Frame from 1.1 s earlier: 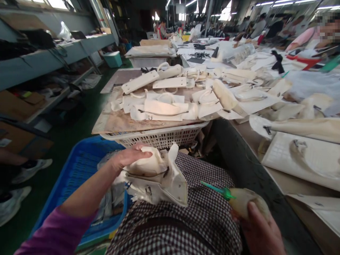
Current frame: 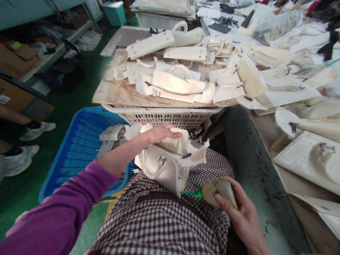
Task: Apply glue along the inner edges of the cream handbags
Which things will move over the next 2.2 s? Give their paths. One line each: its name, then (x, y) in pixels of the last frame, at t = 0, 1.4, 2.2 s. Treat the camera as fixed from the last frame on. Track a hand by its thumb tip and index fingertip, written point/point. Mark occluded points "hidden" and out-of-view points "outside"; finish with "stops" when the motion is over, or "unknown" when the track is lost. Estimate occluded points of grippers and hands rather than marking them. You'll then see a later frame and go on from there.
glue bottle with green nozzle: (218, 193) (222, 178) (220, 165)
left hand: (182, 136)/(181, 139) (181, 129)/(178, 133) (181, 132)/(179, 134)
right hand: (217, 194)/(221, 181) (221, 179)/(229, 172) (216, 164)/(228, 159)

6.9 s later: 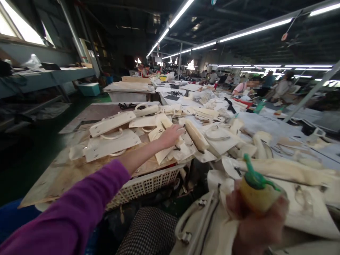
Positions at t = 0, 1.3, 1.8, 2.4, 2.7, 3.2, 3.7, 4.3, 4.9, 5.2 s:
glue bottle with green nozzle: (259, 193) (251, 229) (219, 245) (196, 244) outside (202, 248) (188, 250) outside outside outside
cream handbag: (208, 221) outside outside outside outside outside outside outside outside outside
left hand: (179, 137)/(185, 134) outside outside outside outside outside outside (147, 235)/(146, 235) (159, 217)/(159, 218) (161, 215)/(161, 217)
right hand: (276, 193)/(250, 189) (274, 241)/(237, 223) (234, 244)/(208, 244) (208, 241)/(189, 244) outside/(219, 245) (213, 242)/(190, 248) (199, 247)/(182, 239) outside outside/(217, 251) outside/(212, 242)

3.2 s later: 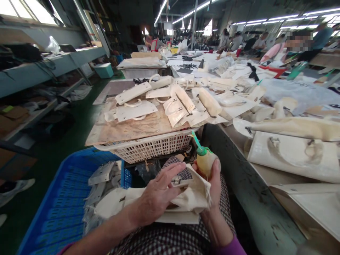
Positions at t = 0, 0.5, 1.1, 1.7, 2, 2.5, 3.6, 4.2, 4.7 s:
glue bottle with green nozzle: (206, 162) (196, 165) (233, 187) (214, 185) (211, 178) (211, 177) (210, 195) (214, 187) (211, 183)
cream handbag: (162, 200) (157, 198) (157, 181) (163, 177) stops
left hand: (177, 191)/(184, 190) (171, 189)/(181, 192) (166, 159)/(166, 161) (175, 154)/(174, 156) stops
right hand: (215, 159)/(197, 164) (204, 163)/(192, 161) (237, 188)/(232, 176) (212, 188)/(217, 172) (208, 181)/(214, 166) (209, 179)/(214, 167) (209, 201)/(210, 183) (212, 191)/(217, 176) (210, 188)/(214, 173)

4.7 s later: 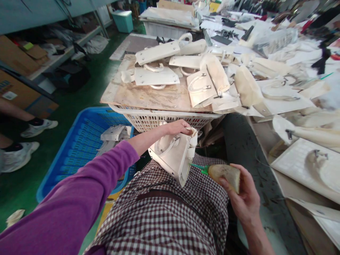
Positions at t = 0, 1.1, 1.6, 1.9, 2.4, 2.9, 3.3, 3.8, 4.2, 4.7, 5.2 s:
glue bottle with green nozzle: (224, 176) (232, 189) (219, 190) (224, 194) (220, 191) (221, 190) (223, 190) (224, 191) (222, 198) (223, 207) (224, 198)
cream handbag: (174, 154) (167, 156) (159, 163) (160, 167) (159, 171) stops
left hand: (192, 136)/(190, 137) (176, 138)/(175, 143) (160, 154)/(167, 159) (158, 160)/(166, 165) (157, 167)/(165, 171) (156, 171)/(166, 174) (158, 172)/(167, 174) (156, 172)/(167, 174) (156, 172)/(167, 174) (158, 171)/(167, 173) (160, 171)/(169, 174)
right hand: (222, 180)/(230, 167) (235, 189)/(234, 181) (219, 189)/(224, 182) (223, 192)/(230, 188) (221, 188)/(223, 183) (221, 188)/(226, 183) (222, 187)/(227, 183) (224, 186)/(225, 183) (222, 192)/(223, 190) (224, 201)/(223, 195) (224, 194)/(229, 191)

